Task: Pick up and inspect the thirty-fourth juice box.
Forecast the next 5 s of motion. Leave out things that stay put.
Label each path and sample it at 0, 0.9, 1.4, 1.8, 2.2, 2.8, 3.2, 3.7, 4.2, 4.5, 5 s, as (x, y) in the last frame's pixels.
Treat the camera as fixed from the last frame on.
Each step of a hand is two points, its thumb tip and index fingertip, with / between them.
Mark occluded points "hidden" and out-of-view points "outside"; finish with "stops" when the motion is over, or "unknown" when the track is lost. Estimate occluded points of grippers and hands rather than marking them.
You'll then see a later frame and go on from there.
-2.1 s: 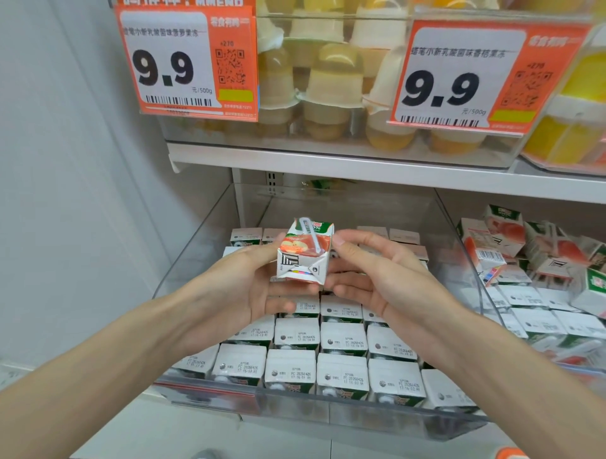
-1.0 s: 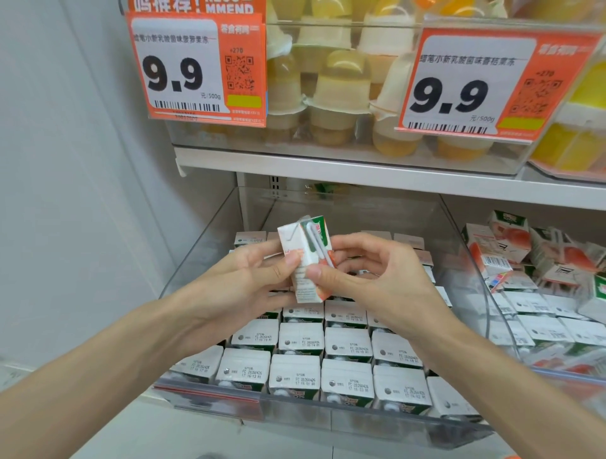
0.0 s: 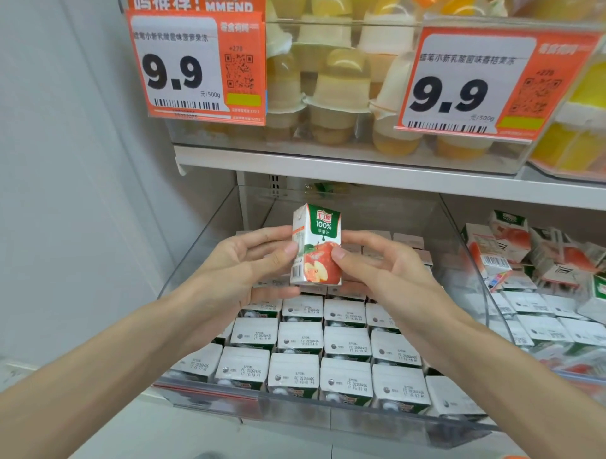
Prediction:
apple juice box with straw: (316, 246) (315, 247) (315, 253) (311, 249) (317, 249) (334, 255) (331, 244) (311, 243) (316, 222) (312, 241) (309, 244)
apple juice box with straw: (276, 235) (276, 235) (276, 235) (276, 235) (276, 235) (276, 235) (276, 235) (276, 235) (276, 235) (277, 237) (258, 217)
left hand: (294, 251)/(302, 233) (297, 243)/(307, 238) (305, 252)/(308, 248) (299, 276)/(303, 226) (296, 241)/(305, 200) (312, 262)/(329, 231) (320, 265)/(324, 229) (310, 262)/(314, 231) (277, 240)/(292, 210) (275, 240)/(289, 225) (252, 210)/(261, 197)
right hand: (332, 250)/(326, 235) (323, 256)/(321, 231) (328, 244)/(309, 254) (316, 282)/(316, 243) (334, 253)/(333, 228) (340, 230)/(316, 251) (319, 252)/(346, 205) (309, 254)/(308, 223) (320, 215)/(321, 193) (311, 247)/(312, 231) (311, 241)/(307, 217)

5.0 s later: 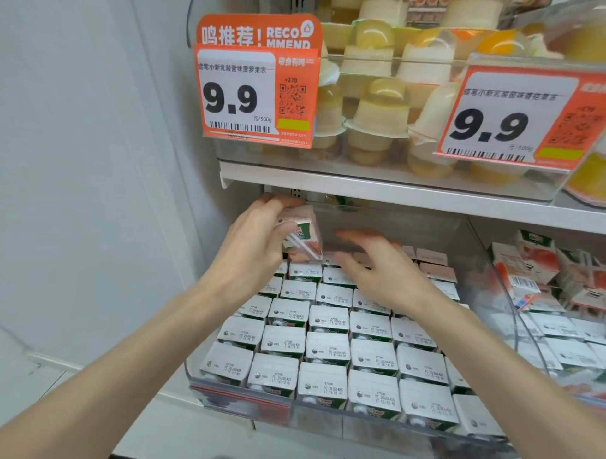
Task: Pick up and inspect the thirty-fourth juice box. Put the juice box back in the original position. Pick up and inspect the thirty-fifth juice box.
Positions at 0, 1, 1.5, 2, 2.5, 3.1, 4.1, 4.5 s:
apple juice box with straw: (301, 233) (351, 262) (356, 269) (349, 266) (354, 268) (358, 276) (350, 281) (361, 277)
left hand: (283, 222)/(291, 210) (317, 256)/(329, 237) (332, 263)/(337, 243) (339, 273)/(329, 236) (326, 266)/(327, 240) (329, 270)/(333, 255) (336, 279)/(333, 261) (329, 267)/(335, 251)
right hand: (337, 253)/(333, 230) (362, 264)/(355, 266) (356, 254)/(335, 264) (349, 264)/(343, 258) (351, 259)/(341, 250) (358, 266)/(339, 258) (344, 272)/(340, 263) (360, 261)/(354, 247)

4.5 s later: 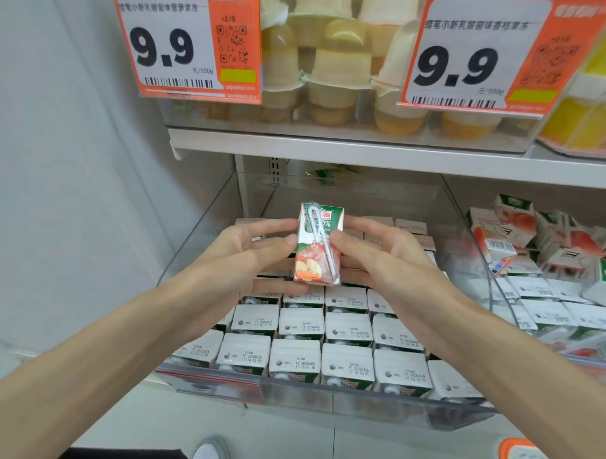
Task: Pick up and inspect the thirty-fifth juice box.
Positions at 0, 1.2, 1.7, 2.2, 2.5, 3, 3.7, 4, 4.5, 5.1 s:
apple juice box with straw: (319, 243) (316, 242) (326, 238) (331, 240) (331, 241) (322, 235) (315, 241) (307, 238) (303, 235) (288, 208)
left hand: (298, 240)/(306, 223) (297, 239)/(312, 223) (298, 227)/(321, 214) (310, 245)/(321, 229) (313, 262)/(314, 218) (318, 280)/(323, 226) (317, 262)/(313, 222) (305, 260)/(299, 230) (311, 265)/(300, 226) (243, 223)/(255, 195)
right hand: (331, 232)/(327, 218) (330, 227)/(333, 208) (335, 234)/(315, 247) (336, 260)/(309, 235) (314, 262)/(329, 211) (311, 273)/(317, 203) (336, 262)/(333, 220) (321, 243)/(321, 208) (312, 255)/(323, 204) (304, 210)/(297, 178)

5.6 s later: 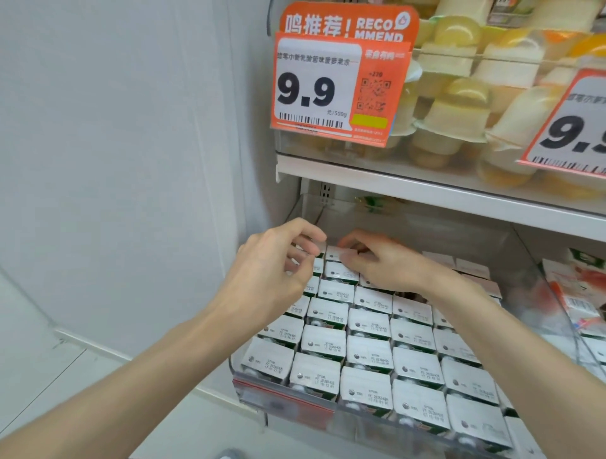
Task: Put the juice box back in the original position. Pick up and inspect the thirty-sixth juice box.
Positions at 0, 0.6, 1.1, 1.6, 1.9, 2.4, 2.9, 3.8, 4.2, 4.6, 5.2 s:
apple juice box with straw: (315, 248) (321, 236) (390, 273) (415, 279) (408, 288) (398, 279) (392, 276) (400, 277) stops
left hand: (307, 258)/(325, 242) (305, 253)/(323, 235) (385, 285)/(389, 243) (400, 301)/(401, 266) (388, 300)/(391, 271) (387, 280)/(388, 253) (380, 285)/(373, 255) (382, 274)/(401, 265) (381, 262)/(396, 269) (385, 263)/(395, 267) (384, 284)/(382, 258)
right hand: (341, 254)/(337, 249) (322, 233)/(320, 223) (420, 258)/(402, 245) (433, 277)/(432, 245) (428, 275)/(420, 268) (404, 288)/(405, 253) (404, 293)/(394, 264) (414, 280)/(403, 251) (421, 273)/(405, 266) (410, 276)/(398, 260) (418, 274)/(406, 266)

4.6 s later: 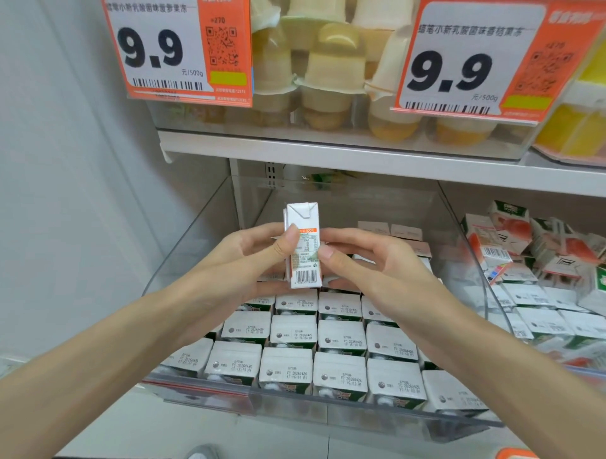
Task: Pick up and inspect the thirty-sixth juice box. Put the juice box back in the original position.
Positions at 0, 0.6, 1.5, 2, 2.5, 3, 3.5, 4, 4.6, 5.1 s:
apple juice box with straw: (303, 245) (310, 245) (311, 241) (314, 235) (319, 249) (315, 243) (316, 245) (294, 233) (245, 206) (243, 221)
left hand: (296, 236)/(316, 239) (301, 258)/(304, 232) (304, 245)/(316, 206) (315, 274)/(316, 209) (324, 282)/(326, 200) (314, 278)/(291, 181) (309, 269)/(310, 235) (290, 262)/(279, 234) (231, 238)/(234, 215) (239, 237)/(249, 215)
right hand: (321, 246)/(313, 231) (333, 243)/(322, 236) (336, 233)/(332, 221) (335, 228)/(311, 245) (330, 223)/(311, 236) (328, 225)/(317, 245) (315, 273)/(323, 237) (287, 231)/(297, 211) (242, 215)/(238, 193) (257, 229)/(246, 230)

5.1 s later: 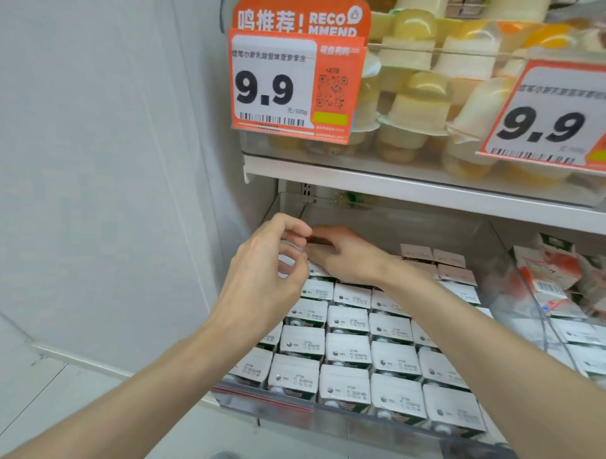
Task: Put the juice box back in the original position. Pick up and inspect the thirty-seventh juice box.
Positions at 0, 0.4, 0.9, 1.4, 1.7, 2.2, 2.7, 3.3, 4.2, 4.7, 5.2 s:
apple juice box with straw: (417, 252) (417, 252) (416, 252) (424, 241) (397, 274) (361, 282) (364, 271) (365, 273) (369, 281) (364, 282) (378, 282)
left hand: (299, 255)/(312, 235) (404, 245)/(410, 221) (414, 251)/(425, 238) (422, 242)/(411, 224) (402, 298)/(388, 253) (353, 288)/(352, 254) (348, 273)/(372, 267) (356, 278)/(370, 266) (361, 285)/(367, 260) (365, 293)/(367, 262) (368, 280)/(363, 255)
right hand: (306, 246)/(294, 245) (448, 278)/(436, 275) (466, 277)/(449, 271) (427, 261)/(440, 224) (406, 290)/(400, 264) (371, 297)/(380, 281) (389, 278)/(384, 290) (385, 295)/(379, 274) (371, 293)/(368, 276) (374, 312)/(379, 271) (392, 261)/(375, 277)

